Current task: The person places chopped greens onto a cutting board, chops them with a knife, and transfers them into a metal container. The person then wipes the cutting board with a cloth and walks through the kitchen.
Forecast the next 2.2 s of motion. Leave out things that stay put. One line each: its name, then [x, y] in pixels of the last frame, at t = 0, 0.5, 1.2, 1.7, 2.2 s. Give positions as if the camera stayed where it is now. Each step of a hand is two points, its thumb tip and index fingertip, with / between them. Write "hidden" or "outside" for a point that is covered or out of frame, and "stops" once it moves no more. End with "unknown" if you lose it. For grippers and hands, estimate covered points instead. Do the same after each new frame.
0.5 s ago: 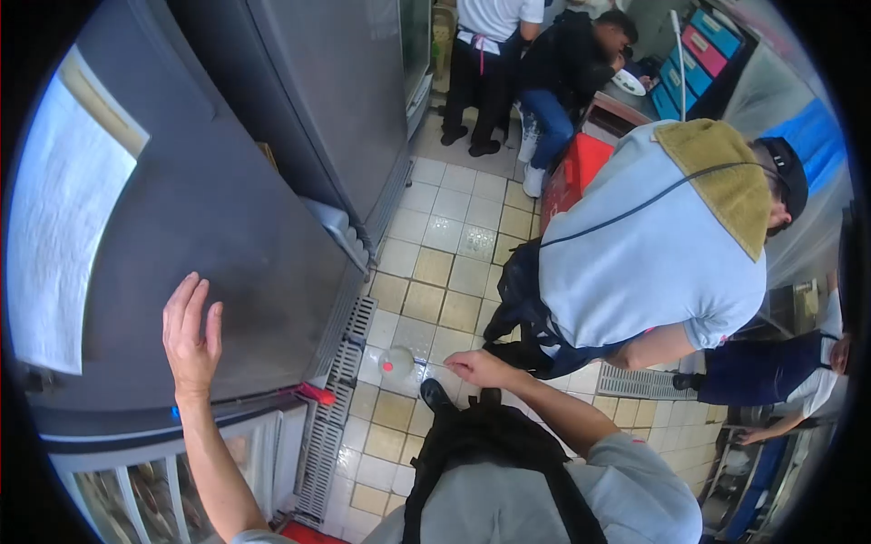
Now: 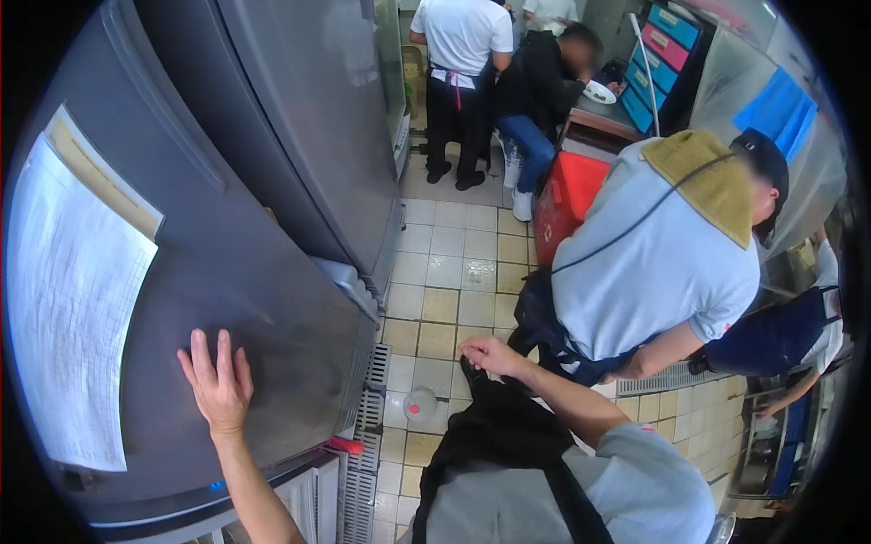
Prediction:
left hand: [235, 352]/[222, 330] [225, 318]/[201, 301] [302, 191]/[285, 169] [403, 38]/[395, 29] [400, 42]/[397, 40]
right hand: [465, 349]/[459, 350] [434, 224]/[428, 230] [452, 195]/[448, 202] [484, 150]/[481, 154] [471, 67]/[468, 65]

